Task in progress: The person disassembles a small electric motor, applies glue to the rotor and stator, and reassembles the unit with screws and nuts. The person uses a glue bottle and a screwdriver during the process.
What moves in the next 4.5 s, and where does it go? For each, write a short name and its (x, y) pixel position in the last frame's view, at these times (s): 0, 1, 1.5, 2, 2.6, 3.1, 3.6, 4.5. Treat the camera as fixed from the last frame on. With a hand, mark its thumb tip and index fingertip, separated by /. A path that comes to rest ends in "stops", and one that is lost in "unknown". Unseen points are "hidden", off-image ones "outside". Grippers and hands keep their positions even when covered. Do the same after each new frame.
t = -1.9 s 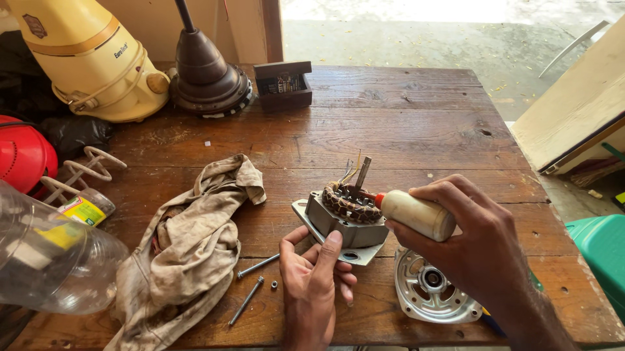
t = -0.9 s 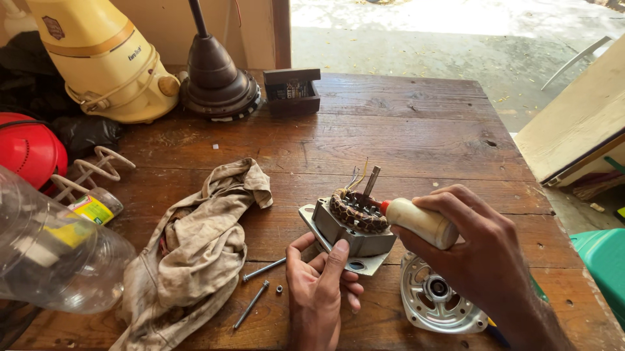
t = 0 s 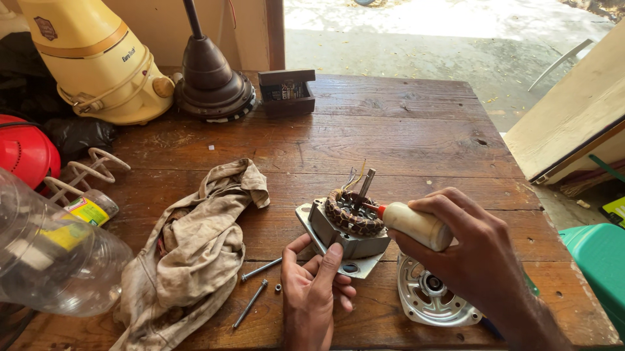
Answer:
small electric motor with mounting plate: (347, 226) (344, 230) (347, 230) (355, 239) (350, 244) (348, 244) (342, 243) (348, 254)
white glue bottle with red nozzle: (415, 224) (412, 228) (416, 230) (449, 256) (426, 252) (420, 256) (454, 276) (441, 280)
left hand: (336, 246)/(317, 237) (333, 253)/(314, 242) (338, 256)/(319, 243) (352, 274)/(325, 250) (350, 283)/(328, 265) (347, 283)/(326, 264) (308, 270)/(285, 239) (354, 208)/(343, 202)
right hand: (393, 240)/(409, 208) (391, 245)/(405, 213) (394, 245)/(411, 213) (425, 265)/(446, 235) (404, 262)/(421, 231) (398, 266)/(418, 236) (428, 284)/(455, 254) (411, 285)/(441, 260)

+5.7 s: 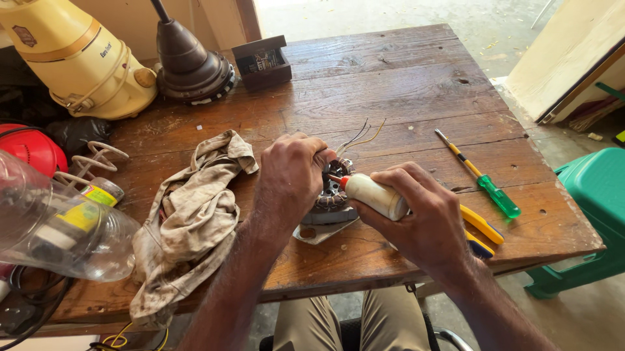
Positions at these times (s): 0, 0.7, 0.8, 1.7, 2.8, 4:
left hand: (334, 155)/(325, 156) (337, 154)/(326, 159) (337, 154)/(326, 159) (335, 152)/(325, 157) (318, 159)/(327, 153) (320, 162)/(326, 154)

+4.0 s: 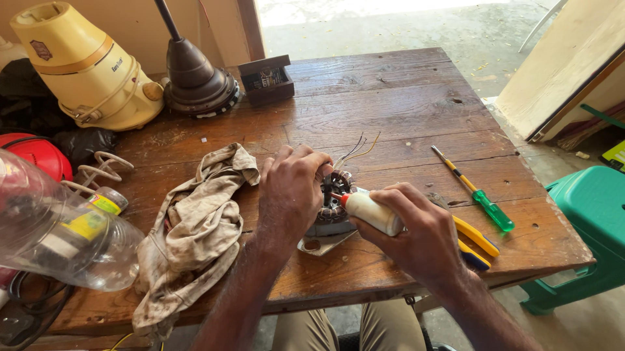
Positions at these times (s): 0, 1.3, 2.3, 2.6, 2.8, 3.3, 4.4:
small electric motor with mounting plate: (331, 211) (332, 211) (334, 207) (335, 206) (333, 206) (333, 207) (340, 220)
white glue bottle with red nozzle: (372, 212) (375, 211) (404, 197) (493, 159) (503, 159) (459, 172) (462, 168)
round silver motor end cover: (400, 247) (400, 247) (400, 247) (400, 247) (400, 247) (400, 247) (405, 222)
left hand: (321, 175)/(327, 167) (326, 171)/(326, 166) (324, 174)/(327, 167) (319, 176)/(328, 169) (319, 177)/(330, 165) (326, 177)/(328, 172) (316, 242)/(299, 233)
right hand: (356, 223)/(373, 195) (358, 222)/(375, 196) (387, 205)/(405, 187) (510, 160)/(497, 154) (500, 160)/(508, 148) (443, 178)/(463, 163) (460, 257)/(449, 239)

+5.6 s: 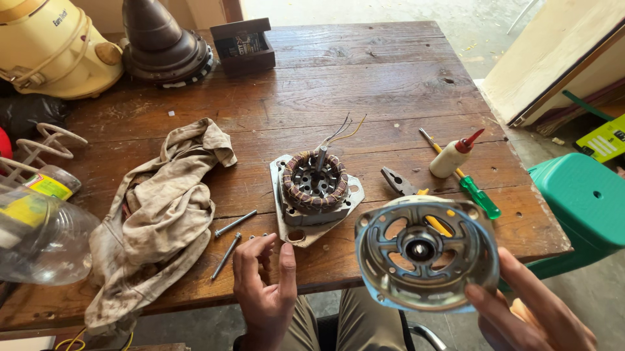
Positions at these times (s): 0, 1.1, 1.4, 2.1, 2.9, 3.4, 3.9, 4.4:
small electric motor with mounting plate: (314, 190) (314, 190) (314, 190) (314, 190) (314, 190) (316, 203) (314, 204) (323, 206)
round silver motor end cover: (425, 253) (336, 153) (329, 153) (332, 162) (319, 177) (319, 180) (315, 179) (324, 183)
left hand: (288, 248)/(274, 239) (302, 190)/(274, 158) (304, 191)/(277, 167) (316, 202)/(288, 174) (295, 215)/(270, 194) (326, 231)/(278, 193) (300, 189)/(280, 159) (327, 157)/(327, 152)
right hand: (488, 308)/(480, 290) (385, 134)/(367, 136) (374, 128)/(357, 138) (358, 129)/(342, 145) (373, 163)/(362, 156) (366, 196)/(365, 180) (355, 202)/(362, 176) (336, 222)/(351, 169)

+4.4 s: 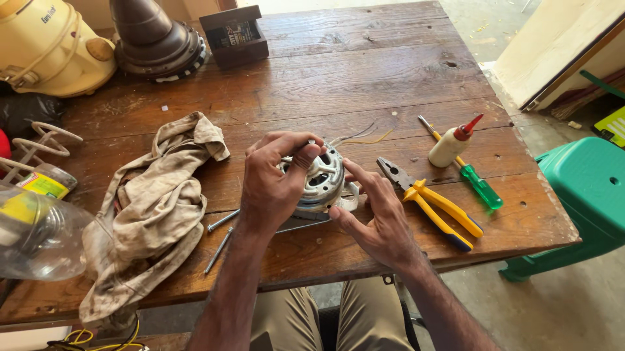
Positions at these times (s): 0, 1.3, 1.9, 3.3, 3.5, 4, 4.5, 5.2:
small electric motor with mounting plate: (315, 199) (302, 193) (303, 190) (310, 214) (305, 216) (310, 208) (303, 197) (313, 195)
round silver motor end cover: (317, 175) (309, 167) (307, 169) hidden hidden (325, 182) (304, 170) (316, 170)
stained beige rag: (153, 210) (155, 153) (192, 129) (230, 165) (226, 164) (227, 166) (243, 160) (231, 164)
left hand: (319, 149)/(320, 143) (76, 99)/(87, 82) (129, 27)/(126, 29) (310, 162)/(313, 138) (308, 157)/(311, 140) (306, 157)/(306, 134) (264, 118)/(265, 105) (286, 128)/(283, 122)
right hand: (332, 215)/(347, 160) (337, 212)/(350, 159) (334, 213)/(347, 160) (328, 213)/(340, 164) (327, 214)/(337, 165) (322, 234)/(333, 167) (319, 231)/(333, 167) (325, 228)/(337, 166)

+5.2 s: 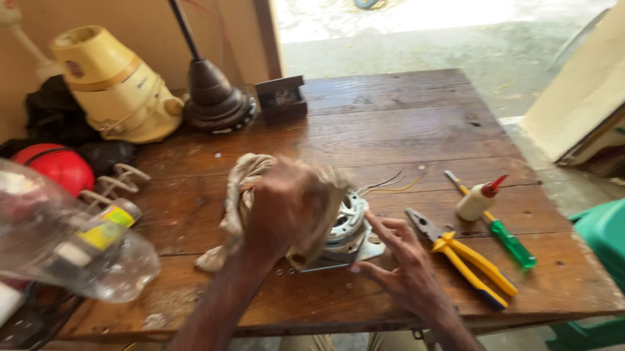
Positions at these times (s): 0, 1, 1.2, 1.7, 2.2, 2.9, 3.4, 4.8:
small electric motor with mounting plate: (342, 240) (336, 234) (336, 234) (336, 234) (333, 233) (320, 217) (320, 215) (333, 227)
round silver motor end cover: (346, 216) (335, 213) (335, 213) (335, 213) (328, 215) (308, 204) (307, 202) (328, 209)
stained beige rag: (269, 207) (220, 188) stops
long steel bolt: hidden (263, 279) (320, 309) (376, 294) (372, 292) (346, 261) (339, 253) hidden
left hand: (321, 176)/(318, 171) (266, 285)/(262, 278) (313, 317)/(315, 304) (354, 285)/(335, 233) (343, 274)/(321, 221) (336, 263)/(284, 204) (335, 261)/(284, 204) (349, 273)/(315, 216)
right hand: (352, 274)/(365, 213) (385, 254)/(393, 218) (402, 294)/(392, 273) (395, 316)/(390, 303) (378, 309)/(379, 284) (353, 279)/(347, 258) (343, 266)/(340, 254) (356, 280)/(350, 271)

